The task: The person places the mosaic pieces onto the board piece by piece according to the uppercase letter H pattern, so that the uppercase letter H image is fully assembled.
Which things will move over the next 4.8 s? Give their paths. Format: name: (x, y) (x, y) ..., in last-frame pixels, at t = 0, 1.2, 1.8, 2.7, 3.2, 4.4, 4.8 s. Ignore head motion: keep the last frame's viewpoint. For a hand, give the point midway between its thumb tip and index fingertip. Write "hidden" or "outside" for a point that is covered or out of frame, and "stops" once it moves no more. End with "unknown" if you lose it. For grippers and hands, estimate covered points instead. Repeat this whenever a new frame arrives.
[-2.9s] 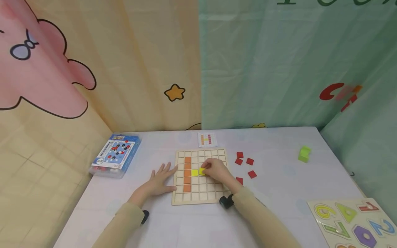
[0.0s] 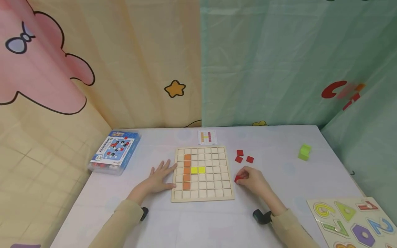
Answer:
red square mosaic tile: (238, 178) (210, 155) stops
red square mosaic tile: (253, 172) (253, 172) (253, 172) (253, 172) (251, 171) (252, 175) (237, 162)
right hand: (237, 180) (207, 154) (206, 156) (246, 162) (250, 170) (252, 176) (237, 163)

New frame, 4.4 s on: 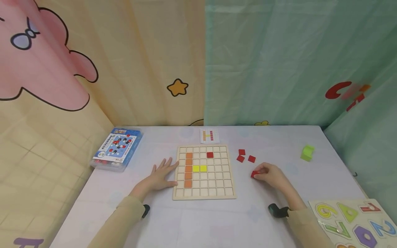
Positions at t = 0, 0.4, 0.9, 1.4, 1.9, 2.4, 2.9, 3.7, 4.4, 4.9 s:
red square mosaic tile: (254, 174) (239, 162) (216, 157) (211, 161) stops
red square mosaic tile: (252, 159) (252, 159) (252, 159) (252, 159) (252, 159) (252, 159) (252, 159) (251, 158) (249, 160) (226, 162)
right hand: (254, 176) (239, 163) (215, 156) (209, 159) (208, 161) (225, 154) (250, 153) (251, 158) (249, 160) (226, 162)

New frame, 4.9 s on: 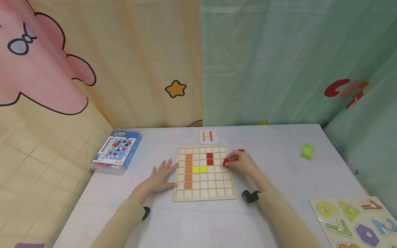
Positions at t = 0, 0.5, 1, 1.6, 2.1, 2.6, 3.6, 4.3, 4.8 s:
red square mosaic tile: (226, 162) (211, 168) stops
red square mosaic tile: (240, 159) (240, 159) (240, 159) (240, 159) (240, 158) (239, 158) (227, 165) (212, 174) (211, 176)
right hand: (225, 163) (210, 167) (208, 168) (216, 163) (241, 159) (241, 160) (228, 166) (211, 175) (210, 176)

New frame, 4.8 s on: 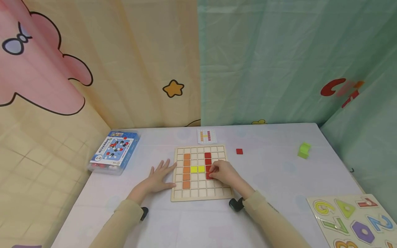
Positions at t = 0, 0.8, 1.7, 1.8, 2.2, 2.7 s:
red square mosaic tile: (239, 151) (239, 151) (239, 150) (239, 150) (241, 153) (225, 170)
right hand: (208, 176) (221, 163) (239, 151) (239, 151) (241, 154) (224, 170)

